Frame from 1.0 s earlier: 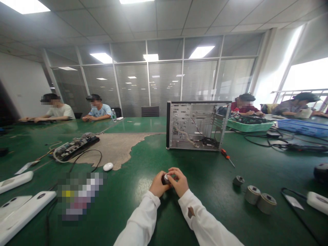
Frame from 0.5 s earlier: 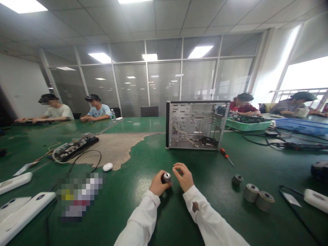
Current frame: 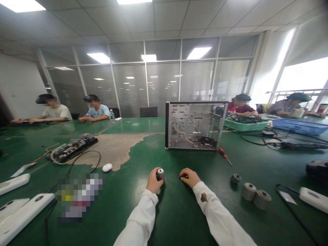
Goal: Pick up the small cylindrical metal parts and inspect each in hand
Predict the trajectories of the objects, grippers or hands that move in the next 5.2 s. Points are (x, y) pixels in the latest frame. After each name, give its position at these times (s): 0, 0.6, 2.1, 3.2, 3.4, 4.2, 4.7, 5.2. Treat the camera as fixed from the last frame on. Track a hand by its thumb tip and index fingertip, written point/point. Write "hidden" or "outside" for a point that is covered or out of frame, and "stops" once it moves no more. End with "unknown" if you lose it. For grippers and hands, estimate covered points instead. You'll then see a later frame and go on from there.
gray metal cylinder: (160, 174) (160, 174) (280, 215) (285, 214) stops
tiny dark metal piece: (181, 176) (180, 177) (180, 177) (187, 187) (213, 193) (285, 202) (290, 204) hidden
right hand: (183, 178)/(181, 177) (188, 177)/(182, 175) (273, 218)/(283, 205) (192, 188)/(186, 189) (217, 197)/(213, 193) (287, 207)/(289, 207) (289, 210)/(294, 211) (272, 206)/(269, 195)

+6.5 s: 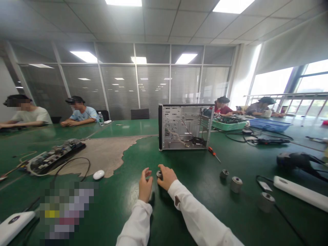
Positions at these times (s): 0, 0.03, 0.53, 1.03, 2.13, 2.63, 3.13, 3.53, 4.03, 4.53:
gray metal cylinder: (160, 175) (159, 175) (158, 173) (155, 173) (157, 173) (161, 174) (159, 173) (157, 171) stops
left hand: (151, 178)/(150, 169) (152, 178)/(150, 169) (160, 176)/(162, 169) (158, 174)/(155, 169) (153, 171)/(152, 171) (159, 172)/(156, 172) (154, 170)/(159, 172) (151, 169)/(158, 172) (147, 169)/(155, 170) (149, 170)/(156, 168)
right hand: (160, 180)/(159, 167) (159, 180)/(158, 167) (169, 175)/(170, 170) (167, 176)/(166, 173) (160, 188)/(161, 170) (162, 184)/(163, 171) (166, 176)/(166, 170) (166, 176)/(166, 171) stops

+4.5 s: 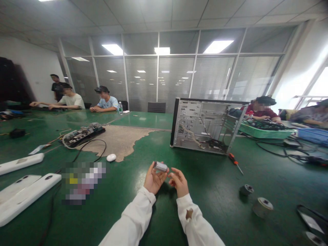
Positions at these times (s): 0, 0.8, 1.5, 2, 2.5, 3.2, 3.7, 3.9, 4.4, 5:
gray metal cylinder: (161, 167) (166, 172) (167, 176) (168, 176) (174, 171) (173, 171) (172, 171) (172, 171) (170, 170) (166, 167)
left hand: (155, 163)/(163, 163) (171, 176)/(165, 163) (172, 185)/(168, 161) (173, 181)/(166, 162) (170, 177)/(166, 163) (169, 172)/(170, 172) (170, 171)/(170, 172) (169, 171)/(169, 172) (167, 170)/(167, 171) (161, 166)/(165, 168)
right hand: (172, 173)/(172, 170) (172, 173)/(172, 170) (170, 175)/(170, 167) (170, 176)/(172, 168) (179, 169)/(176, 172) (178, 168)/(174, 173) (175, 171)/(176, 171) stops

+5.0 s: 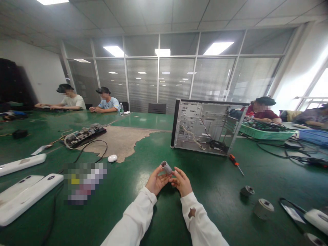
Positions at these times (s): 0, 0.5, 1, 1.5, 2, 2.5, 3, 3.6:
gray metal cylinder: (167, 168) (169, 171) (168, 171) (171, 176) (170, 176) (169, 177) (169, 176) (203, 198)
left hand: (161, 166)/(166, 169) (167, 171)/(164, 166) (170, 179)/(166, 162) (168, 185)/(173, 166) (170, 184)/(171, 168) (170, 184)/(170, 169) (170, 184)/(171, 172) (194, 221)/(207, 210)
right hand: (175, 172)/(175, 168) (175, 171)/(173, 169) (170, 177)/(172, 172) (172, 182)/(171, 172) (172, 182)/(170, 173) (177, 191)/(172, 185) (186, 182)/(181, 178) (203, 208)/(207, 193)

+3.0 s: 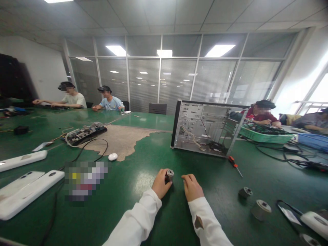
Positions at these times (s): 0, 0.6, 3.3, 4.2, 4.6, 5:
gray metal cylinder: (169, 176) (203, 197) hidden (259, 229) (172, 177) (165, 172)
left hand: (171, 184)/(172, 171) (193, 220)/(206, 209) (182, 193)/(185, 183) (181, 191)/(184, 182) (166, 174)/(164, 164) (166, 177)/(167, 165)
right hand: (186, 182)/(181, 178) (203, 207)/(206, 193) unknown

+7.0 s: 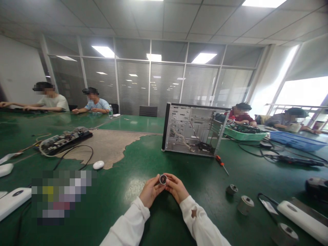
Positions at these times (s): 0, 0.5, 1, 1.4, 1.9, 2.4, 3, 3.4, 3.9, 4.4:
gray metal cylinder: (163, 180) (162, 177) (158, 173) (157, 171) (157, 175) (162, 180) (159, 180) (160, 185) (160, 180) (161, 180)
left hand: (160, 175)/(163, 177) (158, 174)/(165, 178) (152, 170)/(164, 177) (151, 170)/(163, 175) (154, 173)/(161, 173) (165, 181)/(161, 173) (163, 184)/(157, 173) (163, 178)/(163, 178) (158, 174)/(162, 178) (165, 184)/(161, 172)
right hand: (167, 180)/(165, 175) (173, 174)/(168, 174) (172, 174)/(168, 174) (172, 175)/(168, 174) (171, 176)/(168, 175) (171, 176)/(168, 175) (167, 180)/(164, 177) (165, 184)/(163, 178) (168, 179)/(165, 176) (168, 179)/(165, 176)

